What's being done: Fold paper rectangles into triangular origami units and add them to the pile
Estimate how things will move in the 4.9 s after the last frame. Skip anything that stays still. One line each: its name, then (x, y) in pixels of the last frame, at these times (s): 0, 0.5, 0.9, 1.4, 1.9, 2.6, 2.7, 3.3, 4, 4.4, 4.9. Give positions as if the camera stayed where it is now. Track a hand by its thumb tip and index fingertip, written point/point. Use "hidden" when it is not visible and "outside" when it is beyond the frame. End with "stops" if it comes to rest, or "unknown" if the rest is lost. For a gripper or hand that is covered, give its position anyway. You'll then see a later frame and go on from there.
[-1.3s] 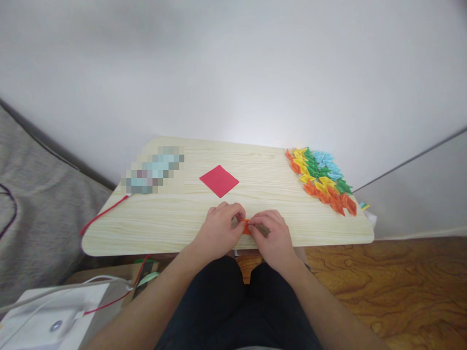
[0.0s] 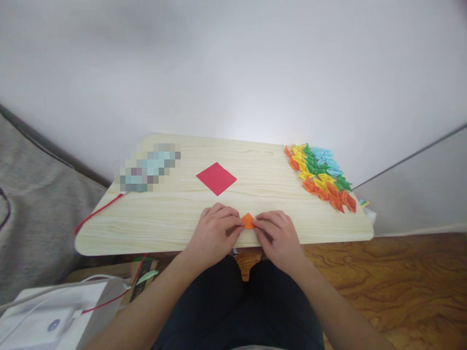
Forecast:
left hand: (242, 226)/(246, 228) (241, 223)/(241, 226) (242, 222)/(241, 225) (240, 220)/(238, 223) (240, 219)/(237, 223) (240, 218)/(246, 220) (240, 218)/(246, 220) (240, 219)/(246, 219) (223, 188)/(217, 179) (217, 178)/(215, 178) (216, 180)/(214, 179)
right hand: (258, 230)/(252, 225) (256, 225)/(255, 222) (255, 221)/(255, 222) (255, 220)/(257, 222) (254, 219)/(258, 223) (256, 221)/(256, 221) (257, 221)/(255, 220) (252, 232)/(247, 221) (248, 236)/(246, 224) stops

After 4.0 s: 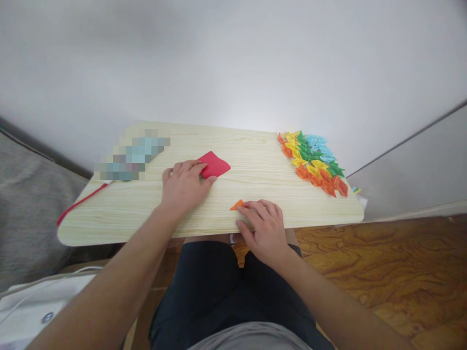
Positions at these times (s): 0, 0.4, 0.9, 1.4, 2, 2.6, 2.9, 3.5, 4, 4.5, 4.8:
orange folded paper unit: (238, 206) (237, 205) (238, 205) (238, 206) (243, 202) (255, 81) (241, 57) (242, 69) (246, 70) stops
left hand: (214, 175)/(208, 166) (207, 165)/(206, 166) (206, 167)/(205, 166) (212, 179)/(208, 166) (232, 202)/(238, 195) (249, 75)/(254, 72) (241, 62)/(240, 56) (239, 69)/(242, 74) (241, 61)/(245, 68) stops
right hand: (240, 221)/(238, 210) (240, 221)/(238, 209) (240, 221)/(237, 209) (234, 227)/(237, 211) (248, 205)/(244, 206) (258, 90)/(256, 91) (249, 63)/(246, 63) (248, 75)/(245, 71) (253, 71)/(249, 76) (251, 66)/(247, 75) (252, 67)/(247, 75)

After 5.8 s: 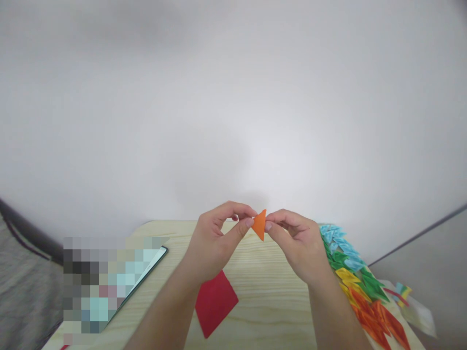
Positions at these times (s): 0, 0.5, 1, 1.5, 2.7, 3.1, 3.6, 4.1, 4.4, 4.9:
left hand: (254, 220)/(256, 216) (256, 221)/(260, 221) (261, 231)/(266, 217) (258, 227)/(265, 220) (252, 217)/(251, 214) (253, 218)/(252, 216) (254, 217)/(253, 218) (253, 217)/(253, 217) (251, 219)/(254, 223) (252, 226)/(255, 231)
right hand: (266, 223)/(261, 224) (263, 224)/(260, 226) (264, 224)/(262, 231) (259, 228)/(261, 227) (261, 224)/(257, 232) (260, 224)/(256, 232) (260, 225)/(258, 233) (260, 225)/(257, 232) (260, 227)/(254, 225) (260, 228)/(254, 230)

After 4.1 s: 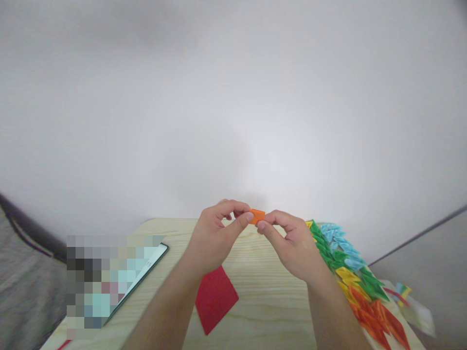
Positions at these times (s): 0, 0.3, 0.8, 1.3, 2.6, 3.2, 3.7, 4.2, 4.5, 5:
orange folded paper unit: (258, 216) (256, 220) (255, 229) (256, 229) (261, 225) (257, 221) (263, 238) (263, 243) (263, 232) (266, 223)
left hand: (254, 214)/(254, 214) (252, 217)/(255, 221) (253, 224)/(256, 229) (253, 226)/(258, 230) (258, 220)/(261, 226) (252, 213)/(255, 214) (261, 228)/(269, 227) (262, 229)/(270, 230) (256, 218)/(261, 214) (257, 219)/(261, 227)
right hand: (261, 222)/(258, 230) (261, 225)/(255, 222) (261, 226)/(255, 228) (263, 228)/(257, 228) (268, 220)/(268, 217) (267, 221)/(266, 222) (265, 233)/(258, 230) (263, 237)/(258, 240) (264, 230)/(262, 232) (267, 220)/(265, 223)

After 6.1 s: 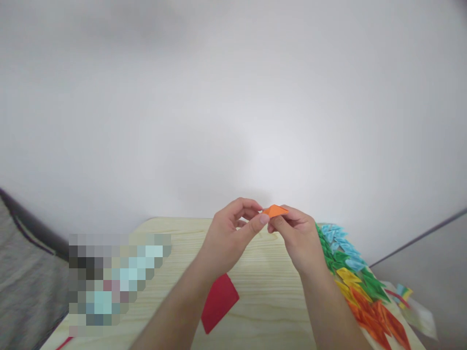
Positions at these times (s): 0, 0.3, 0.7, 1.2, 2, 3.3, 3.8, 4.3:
orange folded paper unit: (274, 211) (268, 216) (264, 219) stops
left hand: (267, 216)/(263, 211) (267, 220)/(260, 214) (268, 222)/(263, 216) (264, 220)/(263, 219) (264, 221)/(264, 222) (263, 221)/(262, 225) (258, 217)/(257, 225) (256, 219)/(257, 223)
right hand: (269, 214)/(265, 220) (269, 225)/(262, 213) (270, 217)/(264, 215) (271, 219)/(264, 216) (272, 220)/(265, 221) (274, 218)/(273, 221) (272, 222)/(269, 221) (275, 220)/(272, 222)

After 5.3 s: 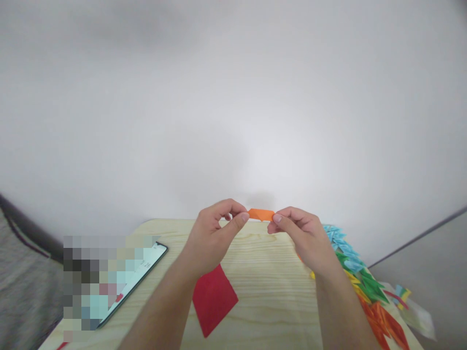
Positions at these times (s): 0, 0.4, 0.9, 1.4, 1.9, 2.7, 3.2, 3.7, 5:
orange folded paper unit: (261, 215) (254, 215) (256, 215) (256, 215) (260, 218) (259, 216) (262, 215) (266, 226) (309, 267)
left hand: (249, 214)/(248, 220) (250, 219)/(254, 209) (254, 217)/(252, 212) (259, 219)/(255, 214) (260, 222)/(258, 216) (262, 220)/(262, 216) (264, 219)/(262, 213) (265, 231)/(262, 226) (214, 316)/(219, 302)
right hand: (275, 214)/(271, 226) (269, 216)/(264, 229) (266, 217)/(270, 214) (267, 220)/(260, 218) (267, 222)/(259, 219) (267, 221)/(260, 223) (270, 218)/(263, 215) (271, 230)/(264, 228) (311, 265)/(314, 258)

